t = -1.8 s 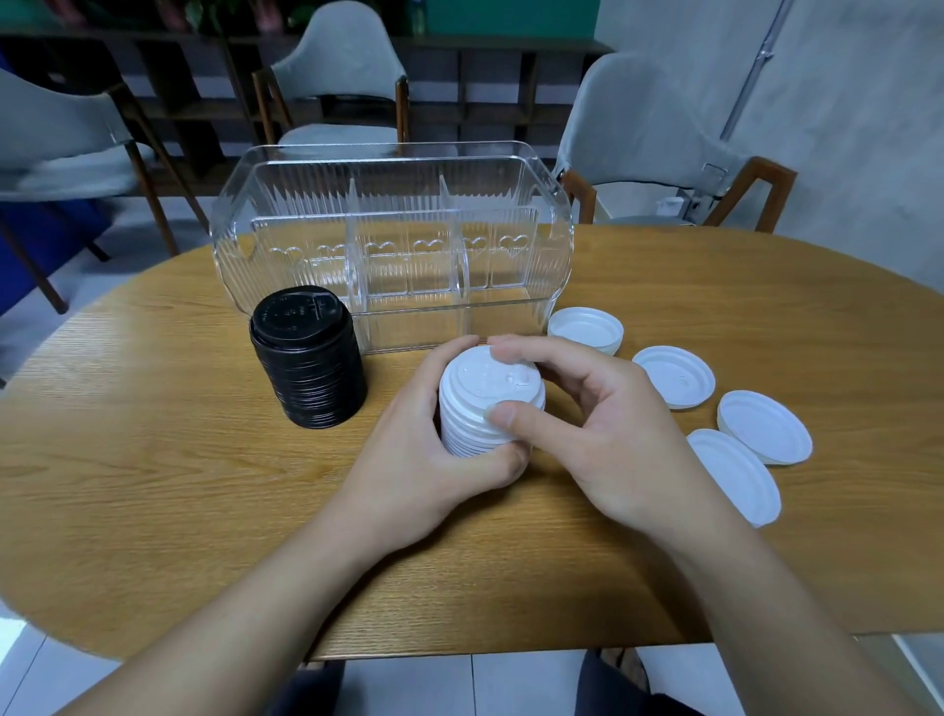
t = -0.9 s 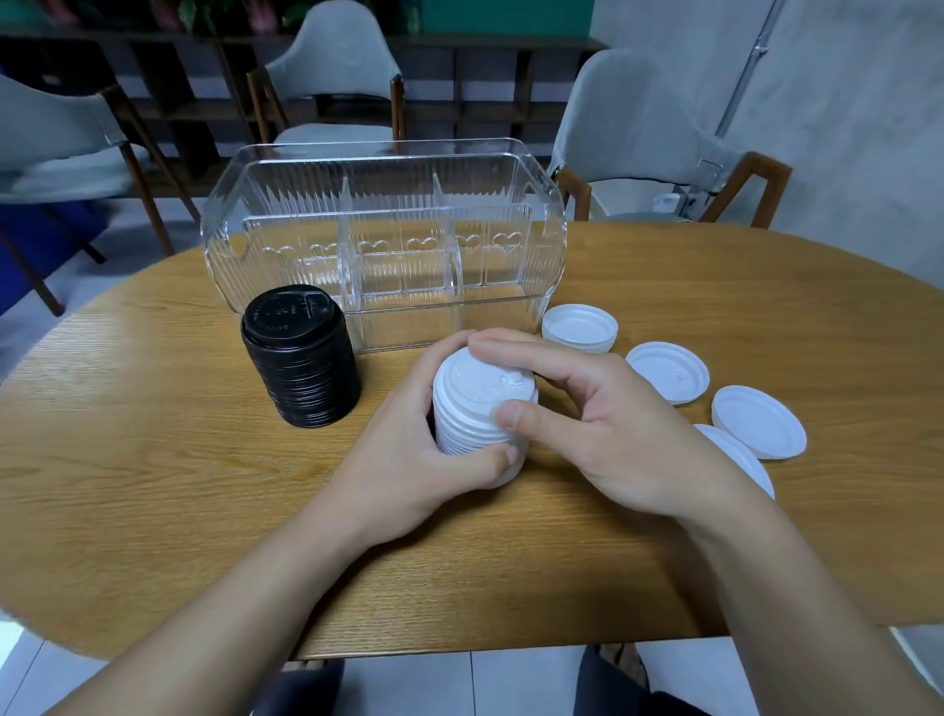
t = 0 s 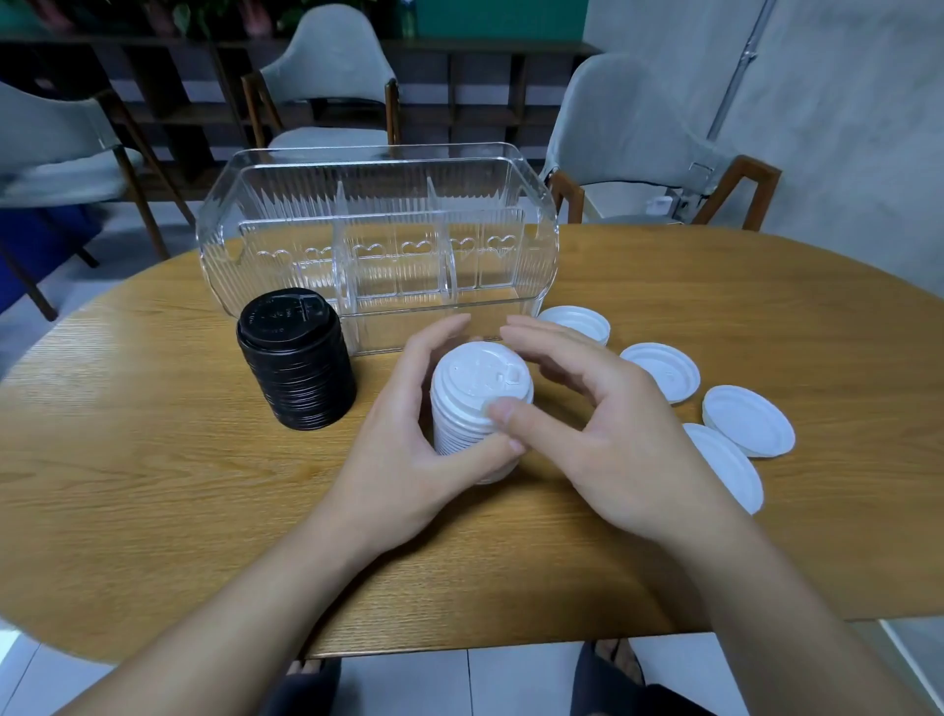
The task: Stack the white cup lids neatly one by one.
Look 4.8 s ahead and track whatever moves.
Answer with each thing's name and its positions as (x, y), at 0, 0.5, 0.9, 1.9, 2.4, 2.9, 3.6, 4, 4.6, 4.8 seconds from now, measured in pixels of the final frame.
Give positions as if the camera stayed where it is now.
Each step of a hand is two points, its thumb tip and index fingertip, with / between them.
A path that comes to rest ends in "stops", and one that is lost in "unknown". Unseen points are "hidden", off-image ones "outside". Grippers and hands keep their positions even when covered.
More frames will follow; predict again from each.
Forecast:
white cup lid: (482, 375) (534, 387) (546, 390) (471, 359) (471, 363) (467, 365) hidden hidden hidden hidden
white cup lid: (726, 466) (726, 466) (730, 482) (556, 382) (573, 372) (537, 313) (473, 318) (459, 355) (459, 366) (462, 367)
stack of white cup lids: (479, 416) (532, 428) (545, 433) (470, 399) (469, 402) (472, 399) (458, 403) (462, 400) (465, 408) (466, 408)
left hand: (515, 439)/(469, 329) (569, 428)/(531, 356) (585, 429)/(541, 360) (506, 391)/(469, 329) (504, 401)/(465, 329) (534, 412)/(466, 276) (507, 406)/(434, 277) (505, 420)/(432, 304) (499, 435)/(451, 322) (503, 430)/(451, 317)
right hand: (496, 408)/(504, 333) (609, 449)/(629, 382) (643, 502)/(701, 476) (554, 404)/(553, 417) (555, 393)/(576, 398) (593, 320)/(584, 301) (470, 367)/(513, 282) (470, 384)/(480, 326) (467, 404)/(478, 327) (472, 407)/(486, 323)

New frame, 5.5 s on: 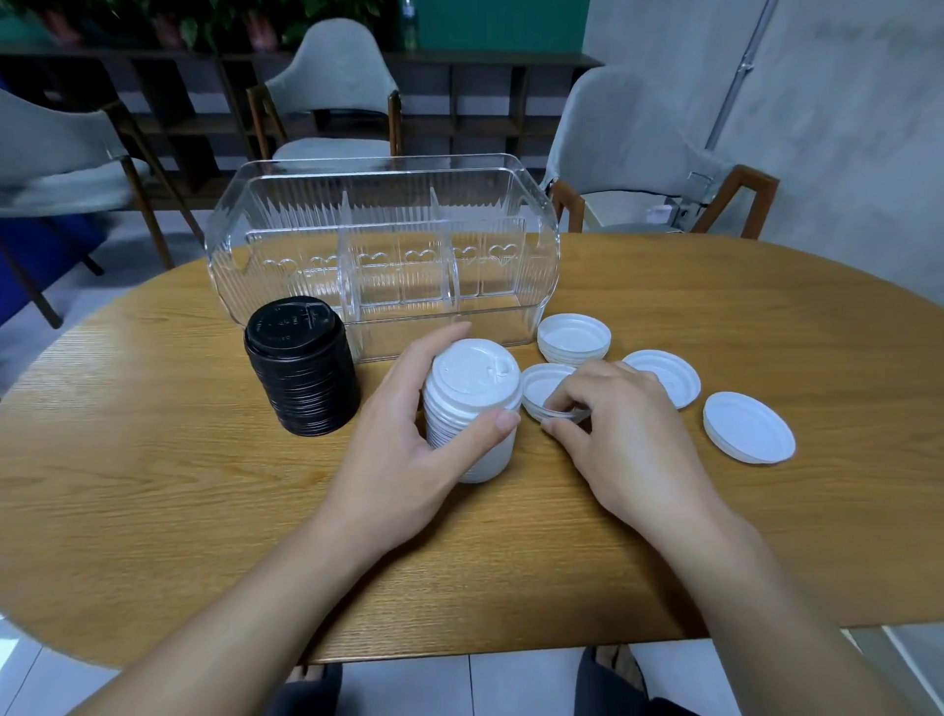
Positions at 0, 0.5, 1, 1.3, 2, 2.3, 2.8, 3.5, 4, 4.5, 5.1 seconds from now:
white cup lid: (553, 390) (557, 392) (557, 318) (503, 338) (475, 357) (482, 361) (477, 379) (474, 374) (464, 364) (467, 367) (452, 379)
white cup lid: hidden (551, 400) (551, 400) (551, 400) (551, 400) (551, 400) (551, 400) (551, 400) (556, 402) (570, 333) (515, 323)
left hand: (504, 414)/(468, 334) (507, 414)/(469, 334) (536, 423)/(473, 290) (528, 399)/(465, 278) (489, 398)/(461, 308) (521, 455)/(439, 306) (500, 442)/(475, 344) (516, 443)/(461, 334) (511, 430)/(456, 336) (513, 434)/(454, 327) (526, 388)/(472, 282)
right hand: (551, 423)/(554, 423) (540, 409)/(565, 426) (620, 309)/(583, 323) (572, 329)/(541, 332) (506, 402)/(506, 323) (495, 396)/(501, 341) (485, 421)/(470, 346) (510, 386)/(516, 328) (524, 432)/(541, 418) (588, 344)/(585, 351) (568, 331)/(551, 305)

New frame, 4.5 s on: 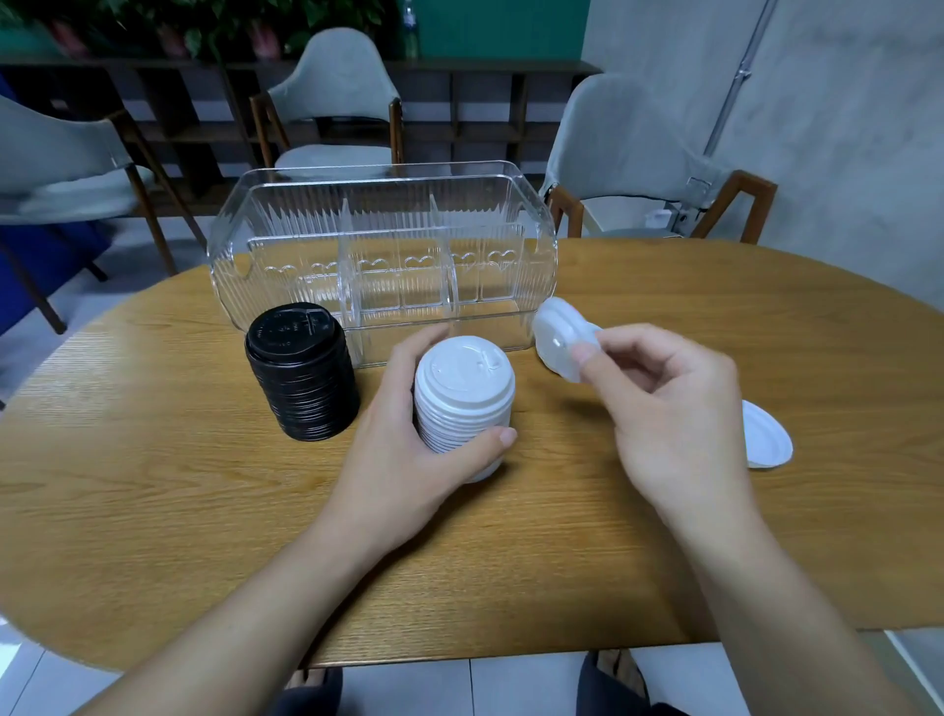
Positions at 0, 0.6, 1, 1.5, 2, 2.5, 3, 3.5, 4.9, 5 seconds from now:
white cup lid: (465, 372) (450, 384) hidden hidden hidden hidden hidden hidden hidden hidden
white cup lid: (565, 340) (508, 330) (497, 349) (498, 359) (493, 382) (493, 379) (489, 377) (490, 376) (475, 365) (475, 365)
white cup lid: (570, 337) (570, 337) (570, 337) (570, 337) (570, 337) (570, 337) (570, 337) (570, 339) (556, 382) (562, 376)
stack of white cup lids: (465, 410) (465, 417) (465, 417) (474, 415) (490, 426) (488, 423) (487, 421) (487, 418) (473, 407) (472, 407)
left hand: (510, 439)/(452, 333) (523, 393)/(469, 289) (505, 397)/(461, 297) (527, 443)/(455, 317) (521, 449)/(493, 350) (520, 442)/(486, 355) (538, 436)/(477, 352) (531, 415)/(481, 327) (515, 393)/(467, 332) (514, 399)/(468, 333)
right hand: (584, 350)/(581, 356) (564, 337)/(547, 311) (486, 413)/(516, 300) (488, 383)/(521, 313) (494, 417)/(495, 353) (490, 428)/(506, 358) (476, 419)/(507, 347) (563, 366)/(566, 341) (542, 408)/(561, 404) (550, 403)/(566, 401)

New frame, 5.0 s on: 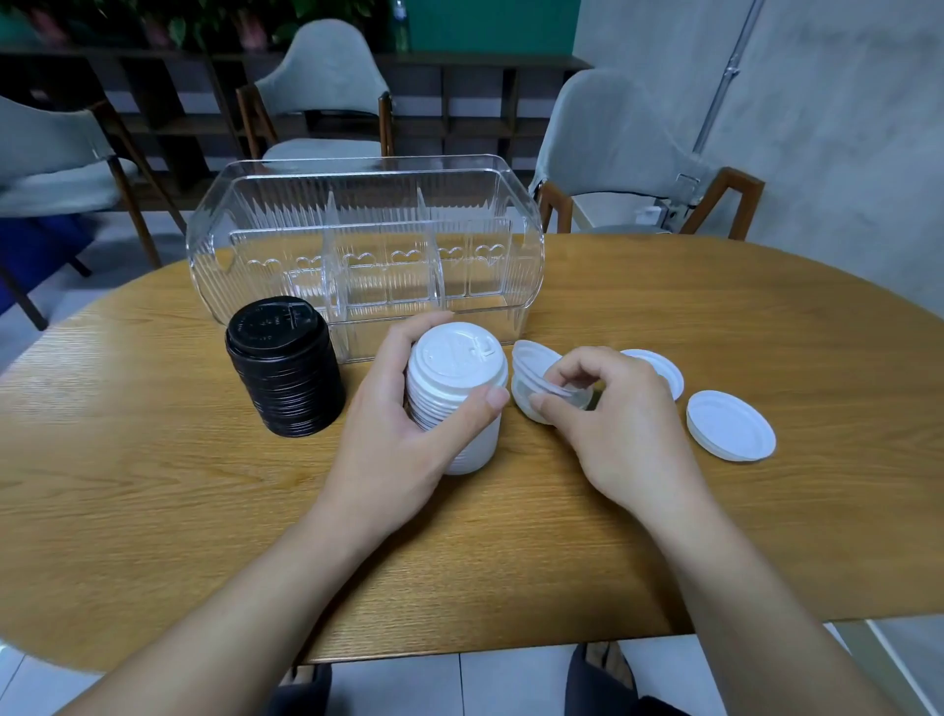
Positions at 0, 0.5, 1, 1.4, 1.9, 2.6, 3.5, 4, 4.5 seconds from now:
white cup lid: (547, 371) (550, 314) (491, 333) (471, 333) (460, 359) (463, 358) (451, 344) (453, 345) (423, 340)
white cup lid: (534, 402) (534, 402) (534, 402) (534, 402) (534, 402) (534, 402) (543, 386) (567, 311) (487, 339)
left hand: (498, 393)/(453, 327) (520, 404)/(457, 292) (499, 385)/(456, 292) (501, 426)/(414, 280) (490, 425)/(460, 332) (511, 419)/(453, 340) (496, 406)/(446, 325) (506, 404)/(424, 285) (521, 409)/(458, 297)
right hand: (536, 397)/(552, 395) (601, 315)/(600, 294) (496, 392)/(520, 289) (478, 370)/(493, 304) (475, 403)/(465, 338) (504, 377)/(516, 316) (527, 415)/(552, 416) (589, 329)/(603, 312) (541, 344)/(541, 304)

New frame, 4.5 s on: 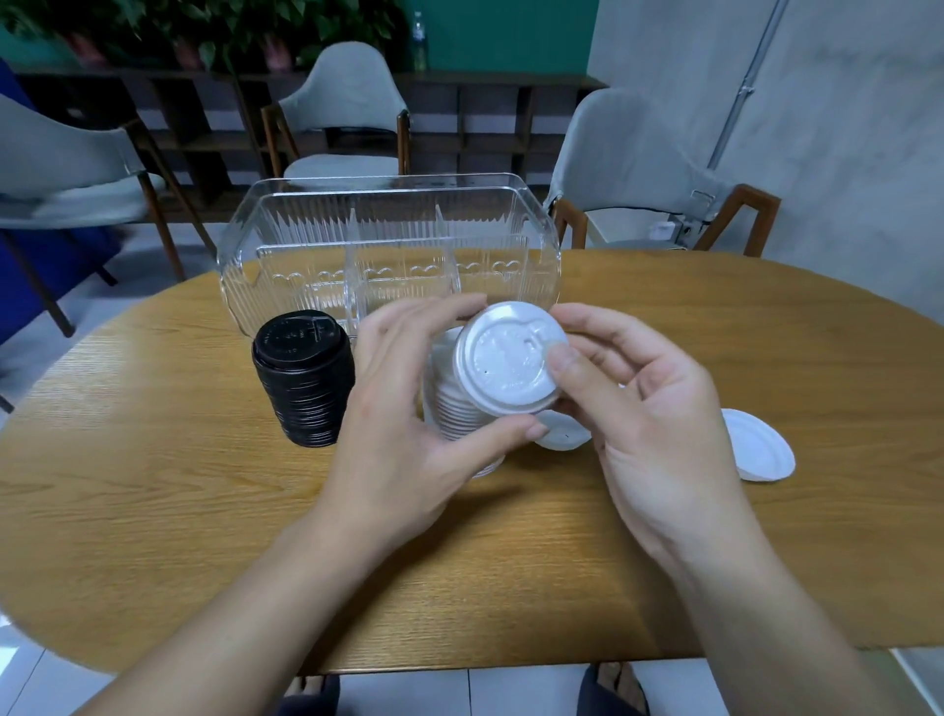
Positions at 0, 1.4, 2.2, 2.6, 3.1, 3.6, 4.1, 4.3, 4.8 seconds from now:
white cup lid: (510, 357) (474, 372) (483, 377) (470, 357) (469, 355) (484, 372) (463, 379) stops
white cup lid: (562, 428) (562, 428) (562, 428) (562, 428) (546, 404) (582, 325) (534, 334) (522, 337) (509, 351)
stack of white cup lids: (462, 409) (477, 421) (483, 423) (468, 402) (468, 401) (480, 418) stops
left hand: (540, 425)/(478, 314) (501, 444)/(486, 359) (513, 450)/(463, 329) (519, 419)/(447, 313) (511, 418)/(442, 313) (519, 451)/(470, 324) (546, 421)/(488, 288) (541, 405)/(490, 292) (534, 440)/(472, 295)
right hand: (560, 362)/(560, 322) (487, 416)/(485, 342) (493, 432)/(524, 312) (582, 438)/(552, 391) (539, 444)/(542, 428) (638, 330)/(614, 332) (603, 335)/(569, 331) (594, 335)/(559, 325) (509, 387)/(537, 311)

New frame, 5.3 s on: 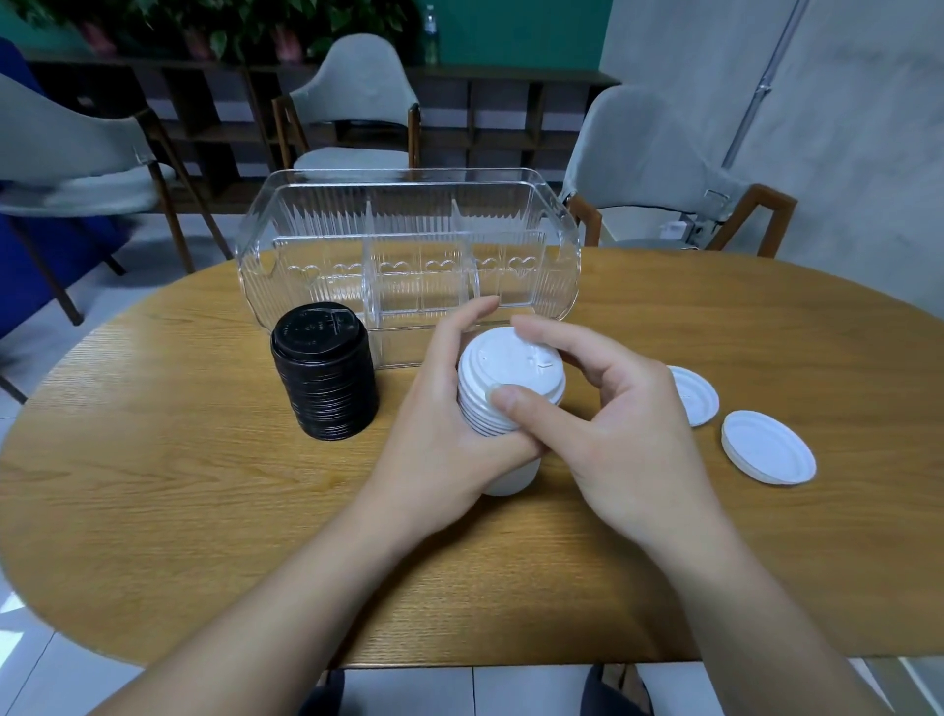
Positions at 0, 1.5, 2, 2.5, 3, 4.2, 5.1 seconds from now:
white cup lid: (690, 396) (690, 396) (701, 396) (677, 399) hidden (556, 345) (603, 373)
left hand: (542, 433)/(496, 307) (575, 428)/(512, 334) (568, 422)/(509, 327) (556, 430)/(499, 303) (568, 364)/(561, 384) (553, 425)/(503, 334) (551, 450)/(529, 355)
right hand: (505, 399)/(523, 330) (605, 398)/(618, 378) (650, 425)/(658, 440) (630, 370)/(618, 378) (646, 334)/(604, 339) (531, 377)/(529, 324) (543, 417)/(534, 362)

